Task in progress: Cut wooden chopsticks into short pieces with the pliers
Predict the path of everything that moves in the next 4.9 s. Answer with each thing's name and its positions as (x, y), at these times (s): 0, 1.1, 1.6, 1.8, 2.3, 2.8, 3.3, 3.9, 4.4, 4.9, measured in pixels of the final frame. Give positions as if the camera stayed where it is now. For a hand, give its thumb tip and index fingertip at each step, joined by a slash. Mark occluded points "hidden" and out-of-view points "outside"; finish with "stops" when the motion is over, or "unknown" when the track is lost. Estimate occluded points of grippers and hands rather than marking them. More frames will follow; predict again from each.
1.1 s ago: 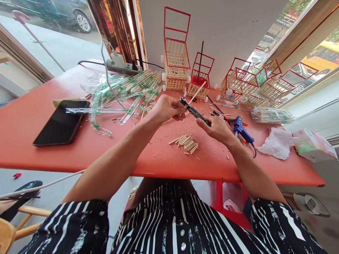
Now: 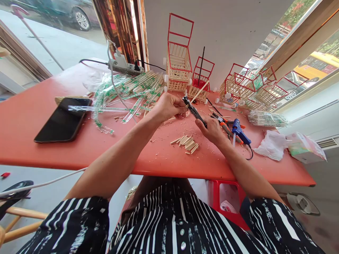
black cutting pliers: (194, 111) (196, 112) (196, 112) (195, 110) (197, 109) (201, 106) (197, 108) stops
left hand: (189, 110)/(188, 112) (193, 110)/(189, 111) (192, 109)/(189, 110) (190, 109)/(189, 110) (193, 104)/(190, 108) (180, 134)/(176, 137) (194, 108)/(190, 110) (186, 104)/(186, 110) (189, 106)/(187, 111) (188, 106)/(188, 112)
right hand: (195, 119)/(203, 127) (194, 119)/(203, 128) (194, 118)/(204, 127) (194, 118)/(203, 126) (198, 116)/(205, 127) (201, 113)/(206, 127) (195, 117)/(206, 126) (195, 121)/(200, 126) (200, 126)/(195, 123) (200, 126)/(195, 122)

